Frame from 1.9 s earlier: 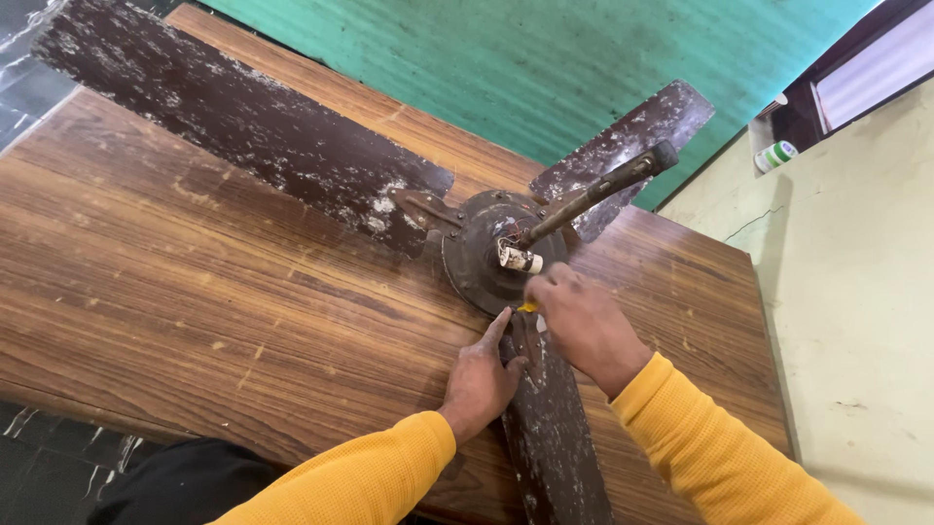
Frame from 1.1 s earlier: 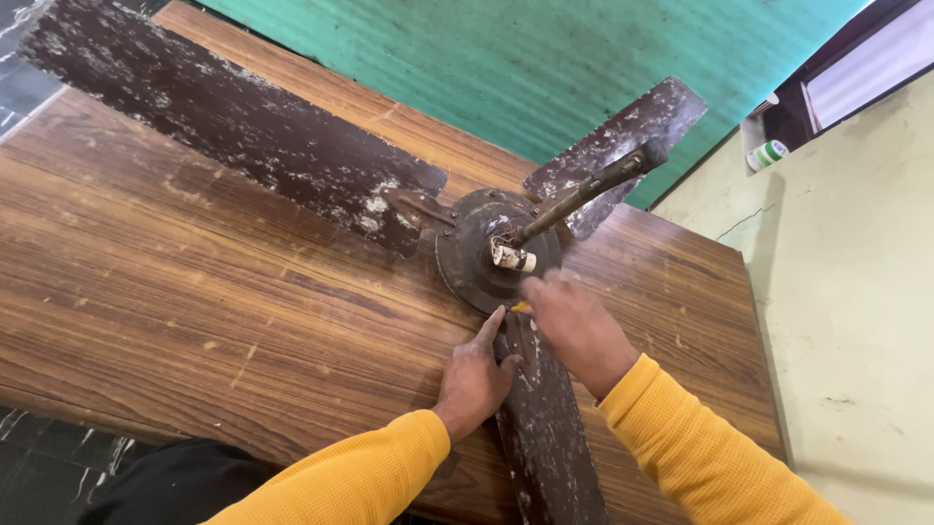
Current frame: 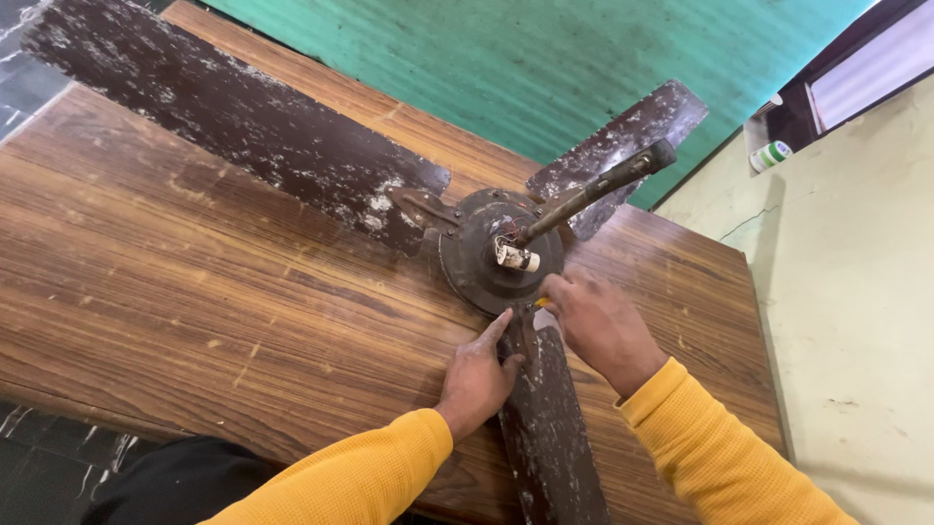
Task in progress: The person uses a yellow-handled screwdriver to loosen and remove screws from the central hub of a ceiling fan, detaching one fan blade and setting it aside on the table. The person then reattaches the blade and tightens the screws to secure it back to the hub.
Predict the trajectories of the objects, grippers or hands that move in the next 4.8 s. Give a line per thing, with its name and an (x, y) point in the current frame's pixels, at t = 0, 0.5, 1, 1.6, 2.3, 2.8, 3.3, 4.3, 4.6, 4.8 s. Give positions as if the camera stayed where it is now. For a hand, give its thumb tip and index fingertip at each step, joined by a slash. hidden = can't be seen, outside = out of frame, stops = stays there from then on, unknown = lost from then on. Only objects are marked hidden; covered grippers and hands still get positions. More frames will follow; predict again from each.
yellow-handled screwdriver: (544, 302) (545, 301) (545, 302) (601, 369) hidden hidden hidden hidden (596, 392) (596, 392)
right hand: (544, 306)/(552, 297) (540, 304)/(545, 289) (549, 297)/(561, 283) (598, 379)/(612, 380) (530, 294)/(546, 306) (536, 303)/(530, 302) (536, 309)/(535, 293) (559, 318)/(559, 310) (598, 386)/(602, 388) (625, 422)/(622, 427)

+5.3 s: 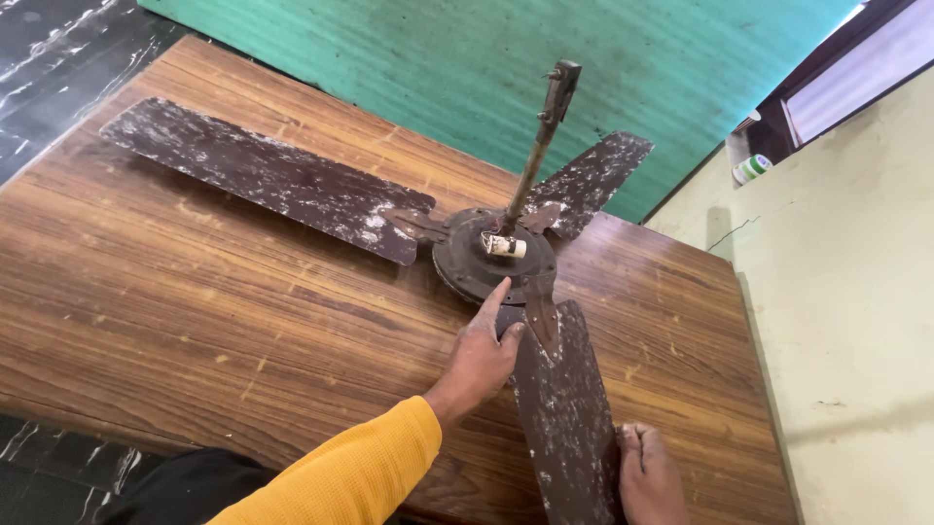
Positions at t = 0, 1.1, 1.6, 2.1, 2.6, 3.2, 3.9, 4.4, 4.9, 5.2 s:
worn brown fan blade: (566, 423) (576, 449) (573, 451) (573, 451) (711, 426) (715, 358) (771, 435) stops
small dark screws: hidden hidden hidden (497, 338) (478, 340) (504, 367) (667, 336) stops
left hand: (522, 326)/(506, 273) (521, 331)/(526, 328) (526, 338)/(520, 311) (516, 329)/(512, 330) (504, 330)/(504, 336) (531, 363)/(527, 365) (661, 337)/(665, 335) (666, 338)/(670, 337) (664, 343)/(665, 336) (667, 345)/(672, 333)
right hand: (628, 429)/(629, 430) (653, 467)/(651, 469) (652, 470)/(650, 472) (656, 473)/(653, 474) (767, 386)/(770, 395) (729, 362)/(729, 367) (690, 349)/(692, 344) (677, 346)/(682, 341) (668, 349)/(679, 344) (672, 352)/(688, 341)

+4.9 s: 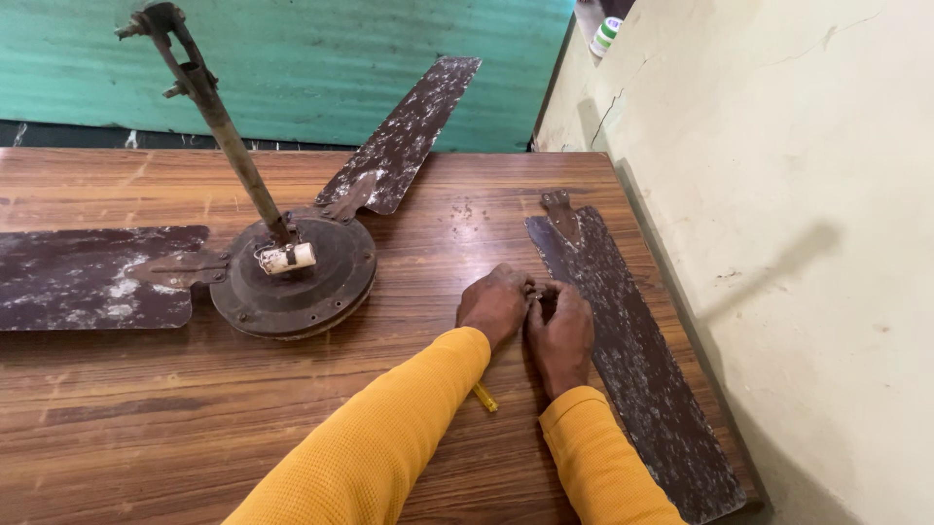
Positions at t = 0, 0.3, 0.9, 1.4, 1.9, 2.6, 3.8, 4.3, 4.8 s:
brown ceiling fan with downrod: (293, 273) (293, 273) (293, 273) (293, 273) (309, 267) (307, 271) (310, 273) (314, 270) (308, 275)
left hand: (527, 298)/(531, 288) (527, 301)/(533, 283) (512, 280)/(519, 261) (303, 340)/(255, 342) (316, 310)/(256, 326) (280, 307)/(243, 285) (255, 314)/(251, 278) (299, 310)/(248, 280) (290, 331)/(273, 297)
right hand: (535, 302)/(547, 290) (539, 304)/(553, 284) (560, 306)/(566, 281) (566, 306)/(571, 284) (568, 296)/(571, 279) (578, 290)/(581, 280) (634, 331)/(616, 336) (554, 493)/(545, 493) unknown

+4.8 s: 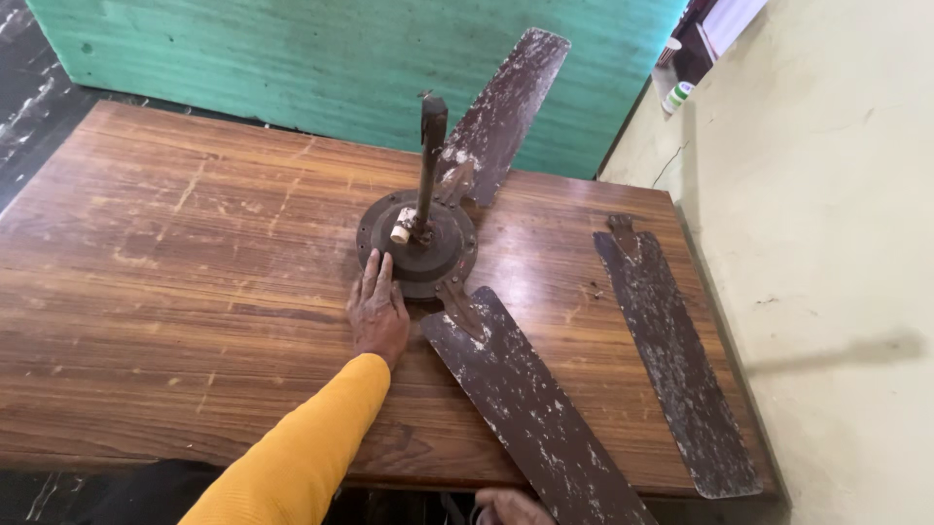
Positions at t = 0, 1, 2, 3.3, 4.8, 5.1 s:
yellow-handled screwdriver: hidden hidden (532, 321) (440, 274) (443, 273) (434, 275)

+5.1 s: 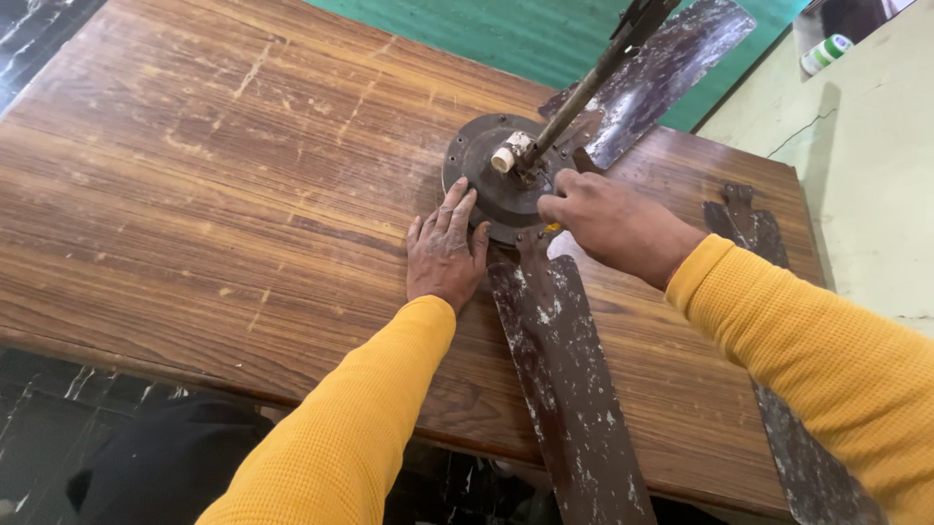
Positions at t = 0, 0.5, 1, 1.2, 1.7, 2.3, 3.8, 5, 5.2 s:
yellow-handled screwdriver: (553, 227) (554, 223) (556, 226) (554, 223) (540, 227) (534, 228) stops
right hand: (574, 215)/(555, 212) (571, 214)/(569, 206) (558, 221)/(580, 209) (568, 220)/(566, 208) (542, 225)/(564, 217) (533, 220)/(564, 220) (535, 222)/(545, 216) (537, 224)/(548, 219) (531, 226)/(549, 208)

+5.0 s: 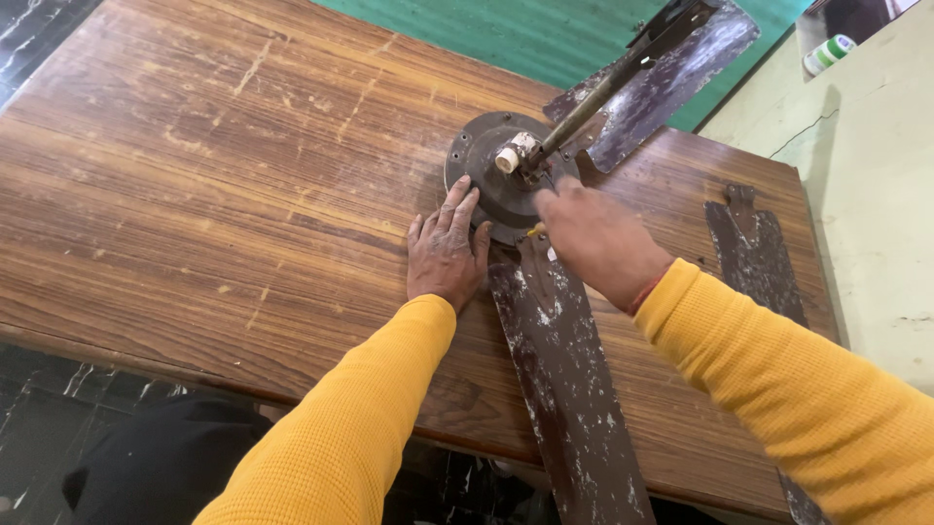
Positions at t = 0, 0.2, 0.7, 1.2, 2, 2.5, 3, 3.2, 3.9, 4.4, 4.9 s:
yellow-handled screwdriver: (539, 229) (535, 232) (540, 235) (623, 278) (627, 299) (630, 312) hidden hidden hidden hidden hidden
right hand: (542, 226)/(553, 221) (536, 228)/(554, 210) (544, 223)/(566, 227) (618, 282)/(631, 276) (556, 251)/(565, 249) (539, 247)/(546, 240) (533, 233)/(548, 237) (538, 236)/(546, 239) (539, 237)/(550, 239) (539, 232)/(550, 234) (546, 235)/(545, 233)

